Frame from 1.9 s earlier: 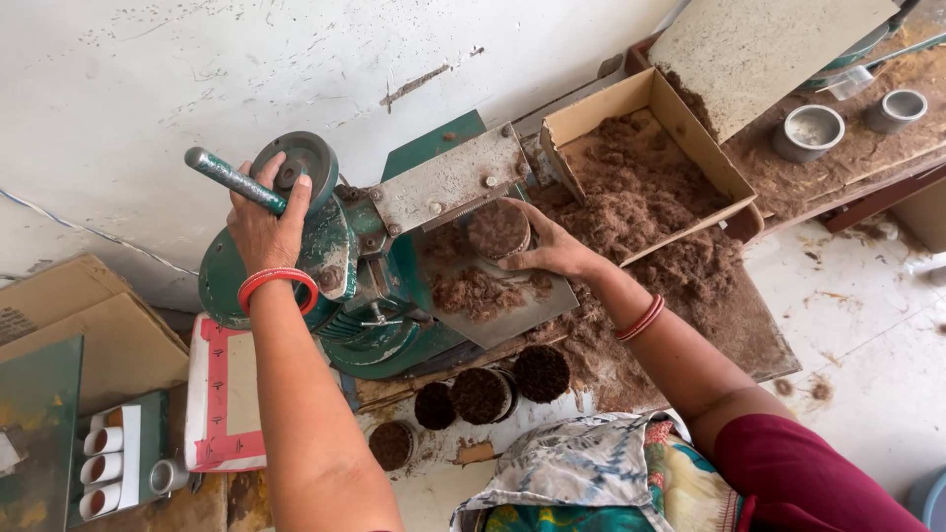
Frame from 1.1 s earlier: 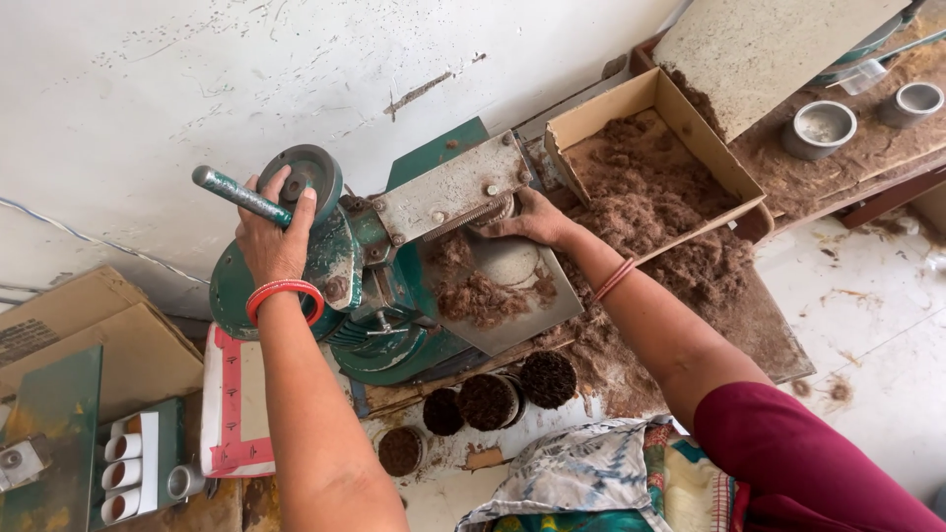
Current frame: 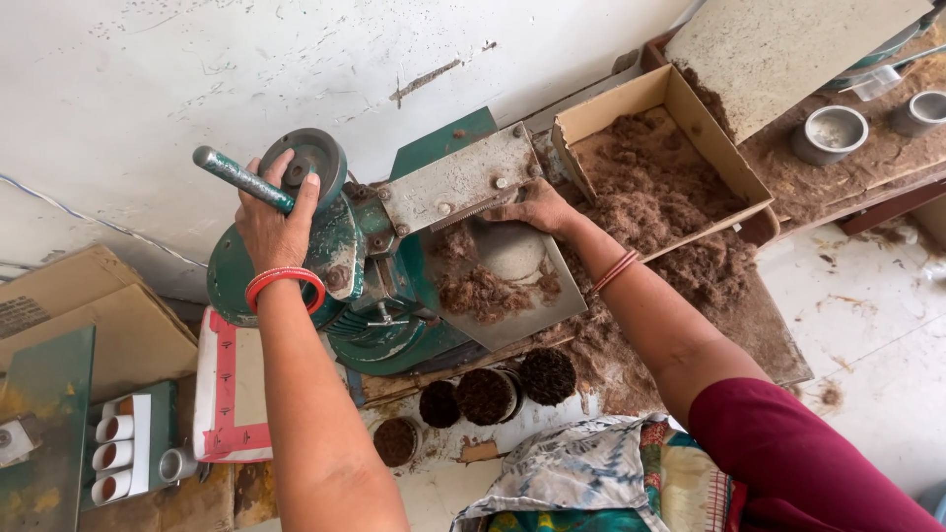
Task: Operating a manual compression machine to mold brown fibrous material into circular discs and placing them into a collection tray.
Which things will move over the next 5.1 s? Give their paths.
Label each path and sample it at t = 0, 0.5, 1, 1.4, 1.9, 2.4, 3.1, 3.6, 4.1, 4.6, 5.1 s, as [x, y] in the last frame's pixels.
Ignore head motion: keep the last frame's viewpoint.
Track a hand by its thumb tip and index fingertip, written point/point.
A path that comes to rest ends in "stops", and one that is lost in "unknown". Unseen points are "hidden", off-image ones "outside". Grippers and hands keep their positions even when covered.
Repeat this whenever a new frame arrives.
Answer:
round metal mold filled with brown fiber: [495, 213] [508, 240] [499, 223] [496, 215] [509, 241] [501, 223] [502, 224] [502, 225] [498, 209] [511, 244] [499, 220]
right hand: [491, 216]/[493, 180] [522, 270]/[518, 206] [503, 251]/[510, 191] [492, 219]/[494, 185] [522, 272]/[519, 206] [503, 251]/[516, 191] [508, 256]/[519, 193] [508, 258]/[519, 194] [497, 211]/[498, 174] [531, 276]/[525, 210] [503, 243]/[514, 187]

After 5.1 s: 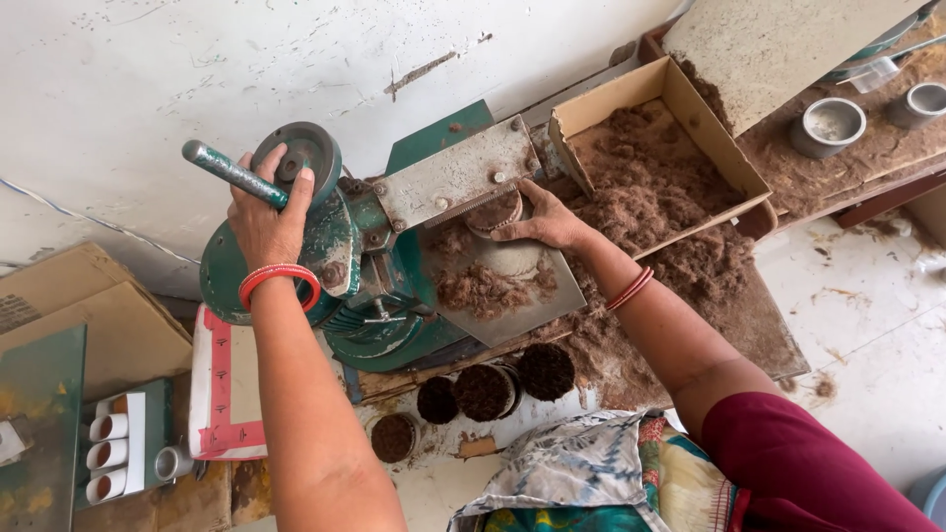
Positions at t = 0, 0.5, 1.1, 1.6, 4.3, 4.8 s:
round metal mold filled with brown fiber: [494, 213] [490, 206] [495, 224] [493, 205] [403, 420] [403, 420]
round metal mold filled with brown fiber: [438, 399] [438, 399] [438, 399] [438, 399] [446, 374] [446, 312]
left hand: [308, 172]/[282, 146] [307, 170]/[280, 145] [309, 175]/[282, 150] [307, 174]/[279, 148] [327, 138]/[300, 135] [336, 123]/[310, 99]
right hand: [497, 236]/[509, 180] [495, 226]/[507, 175] [502, 255]/[511, 191] [491, 209]/[492, 174] [456, 392]/[431, 369] [445, 339]/[419, 286]

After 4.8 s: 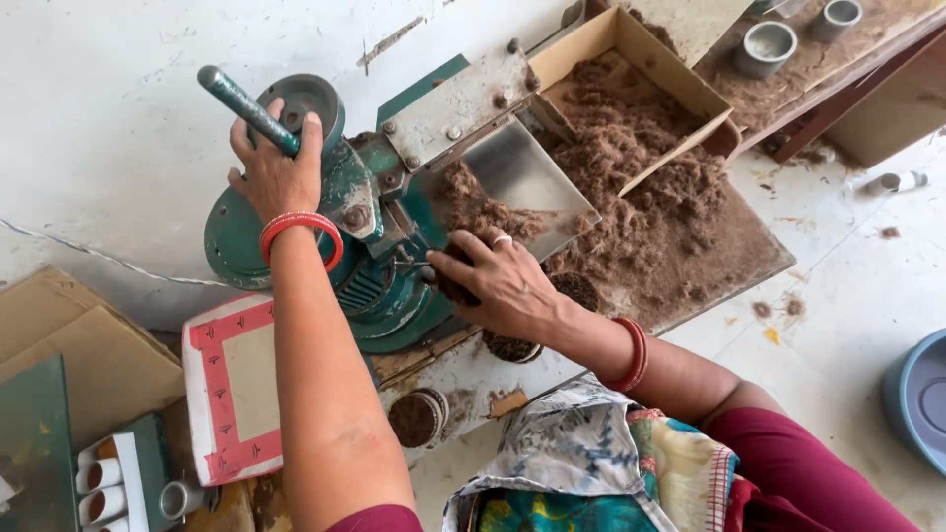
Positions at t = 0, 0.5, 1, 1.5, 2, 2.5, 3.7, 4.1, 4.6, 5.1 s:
round metal mold filled with brown fiber: [460, 275] [604, 145] [537, 193] [501, 172] [496, 174] [491, 173] [495, 182] [487, 180] [498, 172] [501, 186]
left hand: [312, 120]/[279, 103] [313, 130]/[281, 114] [309, 128]/[277, 114] [308, 141]/[274, 121] [309, 148]/[274, 128] stops
right hand: [456, 314]/[423, 264] [577, 181]/[576, 130] [537, 237]/[552, 133] [513, 215]/[509, 152] [504, 208]/[505, 145] [496, 196]/[512, 138] [508, 208]/[499, 156] [498, 194]/[504, 146] [503, 197]/[485, 148] [513, 215]/[505, 158]

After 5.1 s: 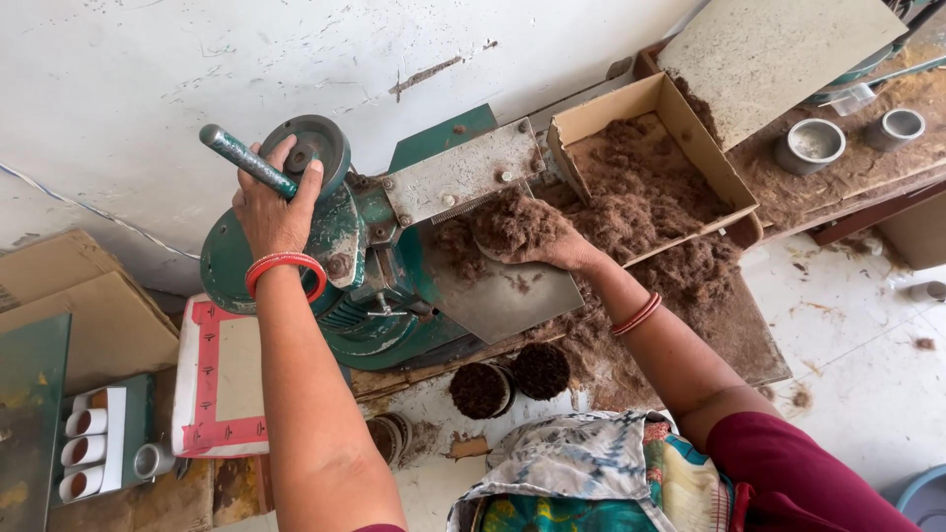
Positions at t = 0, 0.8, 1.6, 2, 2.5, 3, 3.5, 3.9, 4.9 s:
round metal mold filled with brown fiber: [506, 229] [496, 210] [502, 222] [498, 214] [505, 234] [504, 225] [499, 213] [500, 225] [497, 217]
right hand: [511, 259]/[520, 197] [491, 235]/[482, 202] [502, 258]/[501, 203] [488, 240]/[485, 199] [515, 259]/[498, 209] [504, 260]/[505, 202] [490, 235]/[484, 201] [501, 258]/[503, 200] [491, 235]/[491, 198]

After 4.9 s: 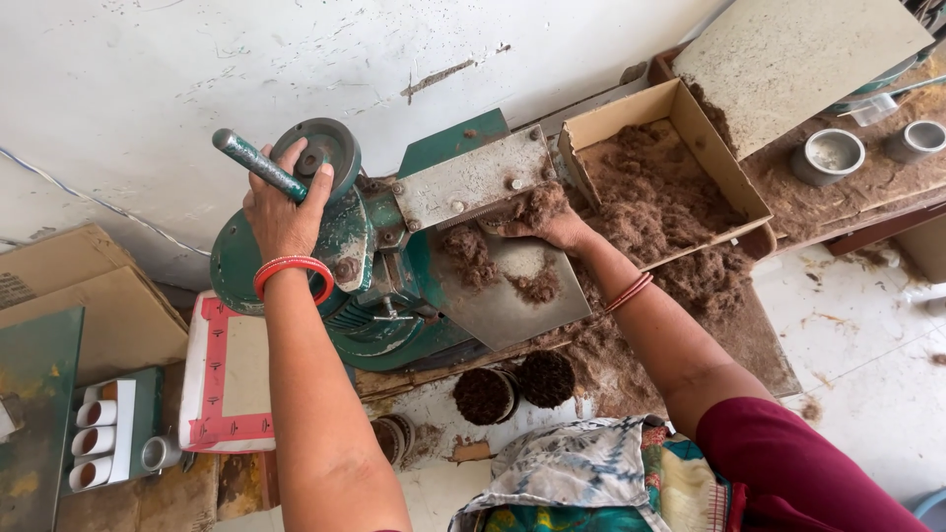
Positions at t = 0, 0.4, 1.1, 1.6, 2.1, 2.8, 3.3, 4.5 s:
round metal mold filled with brown fiber: [507, 217] [512, 222] [512, 222] [512, 207] [518, 232] [514, 210] [521, 239] [505, 214]
right hand: [501, 236]/[502, 198] [507, 247]/[505, 193] [510, 253]/[521, 188] [504, 218]/[505, 174] [532, 276]/[522, 203] [506, 228]/[506, 210] [546, 260]/[539, 205] [506, 237]/[525, 187]

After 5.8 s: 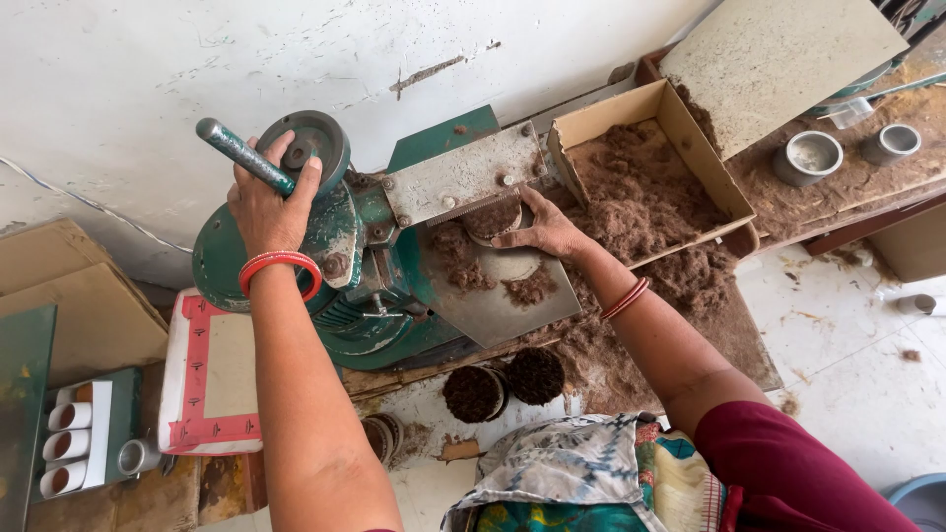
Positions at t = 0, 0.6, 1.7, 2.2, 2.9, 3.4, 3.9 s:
round metal mold filled with brown fiber: [492, 219] [491, 211] [493, 211] [509, 239] [497, 215] [494, 208] [504, 232]
right hand: [499, 245]/[512, 188] [499, 232]/[506, 181] [490, 225]/[488, 195] [520, 271]/[521, 206] [499, 242]/[509, 187] [498, 228]/[506, 182] [510, 266]/[519, 202]

